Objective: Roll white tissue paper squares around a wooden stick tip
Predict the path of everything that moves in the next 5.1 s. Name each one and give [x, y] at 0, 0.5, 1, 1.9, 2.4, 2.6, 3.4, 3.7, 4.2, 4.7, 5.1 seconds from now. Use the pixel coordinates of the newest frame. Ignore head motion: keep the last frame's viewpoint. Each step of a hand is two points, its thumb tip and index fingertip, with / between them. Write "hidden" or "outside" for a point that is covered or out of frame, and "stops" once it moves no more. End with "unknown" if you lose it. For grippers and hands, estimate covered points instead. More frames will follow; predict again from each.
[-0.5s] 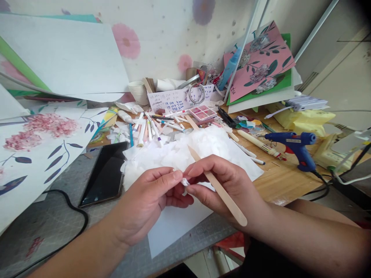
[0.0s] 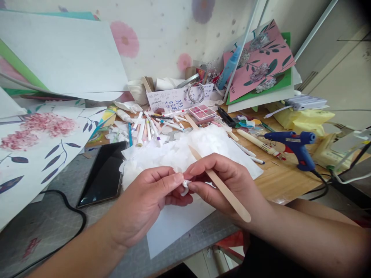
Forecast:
pointed wooden craft stick: [220, 185] [220, 189] [232, 169] [238, 154] [223, 184] [225, 184] [217, 192] [214, 194] [213, 191] [227, 181] [231, 178]
stack of white tissue squares: [184, 186] [182, 180] [182, 178] [182, 179] [183, 183] [191, 195] [187, 196] [185, 198] [181, 192] [186, 192] [190, 189]
thin white tissue square: hidden hidden [195, 172] [209, 152] hidden hidden hidden hidden hidden hidden hidden
left hand: [187, 175]/[190, 187] [194, 192]/[185, 193] [187, 186]/[184, 185] [184, 189]/[182, 186] [186, 195]/[177, 196] [193, 200]/[187, 203] [194, 194]/[186, 194] [194, 193]/[186, 197] [190, 181]/[178, 196] [189, 189]/[184, 199] [191, 189]/[188, 192]
right hand: [187, 185]/[195, 179] [189, 185]/[195, 186] [205, 168]/[210, 166] [218, 149]/[218, 149] [192, 191]/[199, 178] [193, 187]/[200, 181] [190, 187]/[197, 191] [187, 190]/[192, 197] [193, 197]/[187, 191] [195, 189]/[199, 185] [195, 188]/[204, 183]

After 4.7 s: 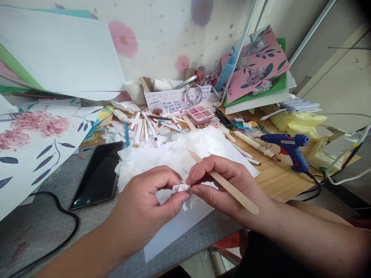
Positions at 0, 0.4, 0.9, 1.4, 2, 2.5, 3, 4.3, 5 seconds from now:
pointed wooden craft stick: [224, 182] [228, 179] [224, 187] [222, 190] [233, 171] [231, 175] [223, 179] [249, 167] [248, 170]
stack of white tissue squares: [183, 193] [187, 190] [181, 189] [179, 188] [163, 195] [161, 217] hidden hidden hidden
layered white tissue square: hidden hidden hidden hidden [200, 187] [196, 190] [183, 186] [176, 191] [176, 193]
left hand: [185, 191]/[181, 200] [187, 190]/[185, 193] [188, 191]/[187, 188] [183, 186]/[185, 185] [155, 191]/[158, 201] [164, 222]/[166, 229] [190, 190]/[184, 188] [184, 182]/[181, 189] [184, 186]/[183, 194]
right hand: [191, 190]/[196, 186] [192, 189]/[200, 184] [189, 194]/[197, 191] [189, 190]/[194, 193] [204, 174]/[211, 172] [200, 178]/[204, 176] [191, 184]/[196, 181] [214, 179]/[210, 176] [214, 189]/[207, 183]

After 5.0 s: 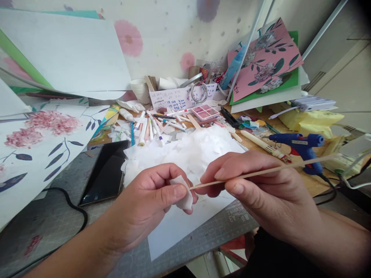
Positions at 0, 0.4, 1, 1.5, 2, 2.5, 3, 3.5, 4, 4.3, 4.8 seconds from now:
pointed wooden craft stick: [262, 172] [263, 173] [265, 175] [267, 178] [281, 194] [282, 208] [272, 183] [248, 174] [239, 172] [243, 171] [239, 164]
layered white tissue square: [183, 194] [183, 194] [184, 196] [185, 196] [186, 197] [187, 202] [191, 198] [190, 195] [188, 192] [189, 191] [195, 186]
left hand: [191, 187]/[189, 194] [191, 187]/[189, 193] [192, 190]/[190, 196] [194, 191]/[190, 197] [196, 193]/[190, 200] [198, 198]/[190, 199] [190, 186]/[187, 195] [190, 182]/[185, 194] [186, 179]/[182, 189] [186, 178]/[183, 187] [192, 188]/[186, 192]
right hand: [223, 191]/[217, 185] [226, 192]/[220, 186] [225, 195]/[218, 188] [229, 197]/[221, 195] [222, 205]/[210, 207] [225, 212]/[204, 216] [220, 199]/[217, 200] [209, 192]/[206, 198] [206, 190]/[208, 199] [207, 187]/[210, 194] [210, 178]/[212, 187]

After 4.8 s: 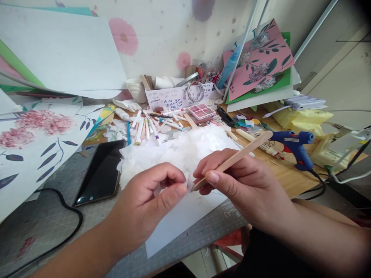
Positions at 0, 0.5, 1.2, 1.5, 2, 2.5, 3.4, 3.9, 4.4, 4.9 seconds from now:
pointed wooden craft stick: [232, 161] [236, 152] [230, 155] [231, 155] [232, 156] [225, 160] [246, 156] [246, 158] [246, 160] [248, 160]
layered white tissue square: [190, 183] [191, 179] [197, 186] [201, 191] [202, 189] [196, 193] [178, 193] [179, 197] stops
thin white tissue square: hidden hidden [181, 186] [181, 188] [177, 178] hidden hidden hidden hidden hidden
left hand: [187, 185]/[182, 189] [180, 174]/[171, 184] [178, 180]/[168, 188] [178, 188]/[165, 193] [173, 177]/[162, 184] [176, 174]/[179, 167] [188, 190]/[185, 194] [189, 198]/[185, 203] [190, 198]/[184, 203] [189, 201]/[185, 204]
right hand: [203, 175]/[206, 183] [213, 162]/[212, 166] [212, 161]/[213, 170] [212, 165]/[215, 172] [215, 164]/[217, 171] [209, 168]/[211, 175] [227, 171]/[219, 167] [223, 178]/[217, 175] [221, 181]/[214, 182] [223, 181]/[217, 183]

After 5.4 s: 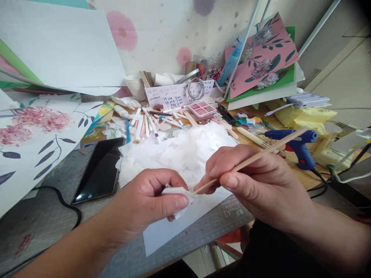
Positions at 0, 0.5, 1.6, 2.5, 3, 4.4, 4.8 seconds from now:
pointed wooden craft stick: [250, 161] [243, 162] [237, 163] [228, 159] [238, 158] [237, 166] [239, 171]
layered white tissue square: [179, 198] [176, 197] [181, 194] [184, 188] [192, 186] [205, 215] [209, 224]
thin white tissue square: hidden hidden hidden hidden [180, 184] [183, 206] [185, 203]
left hand: [190, 199]/[184, 204] [191, 196]/[183, 206] [196, 199]/[186, 198] [179, 179]/[177, 188] [179, 174]/[172, 183] [189, 187]/[184, 181] [193, 202]/[188, 203]
right hand: [221, 181]/[213, 187] [216, 183]/[206, 191] [208, 187]/[205, 196] [201, 174]/[207, 183] [214, 174]/[218, 181] [220, 188]/[227, 193] [223, 202]/[230, 201]

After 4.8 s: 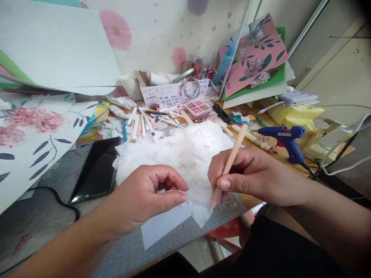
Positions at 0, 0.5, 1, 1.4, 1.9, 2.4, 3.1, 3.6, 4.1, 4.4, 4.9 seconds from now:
pointed wooden craft stick: [229, 164] [239, 170] [250, 163] [246, 172] [235, 218] [238, 214] [235, 144] [233, 141] [235, 146] [234, 148] [233, 150]
stack of white tissue squares: hidden hidden [148, 190] [148, 190] [148, 190] [150, 188] [182, 190] [181, 187] [182, 190] [182, 192] [184, 196]
layered white tissue square: [201, 213] [210, 217] [219, 209] [204, 219] outside hidden hidden hidden hidden hidden hidden
thin white tissue square: [181, 198] [177, 184] [165, 158] hidden hidden hidden hidden hidden hidden hidden hidden
left hand: [188, 196]/[184, 197] [179, 173]/[177, 180] [162, 155]/[164, 154] [199, 214]/[198, 196] [143, 172]/[139, 174] [149, 192]/[142, 191] [180, 186]/[181, 196] [181, 183]/[177, 186] [182, 187]/[178, 190] [183, 188]/[179, 192] [182, 191]/[180, 195]
right hand: [214, 193]/[222, 192] [226, 194]/[230, 195] [238, 182]/[238, 187] [233, 196]/[232, 200] [229, 261]/[236, 256] [233, 254]/[237, 254] [207, 170]/[207, 163] [209, 161]/[210, 161] [207, 168]/[209, 169] [202, 172]/[207, 172] [201, 173]/[207, 176]

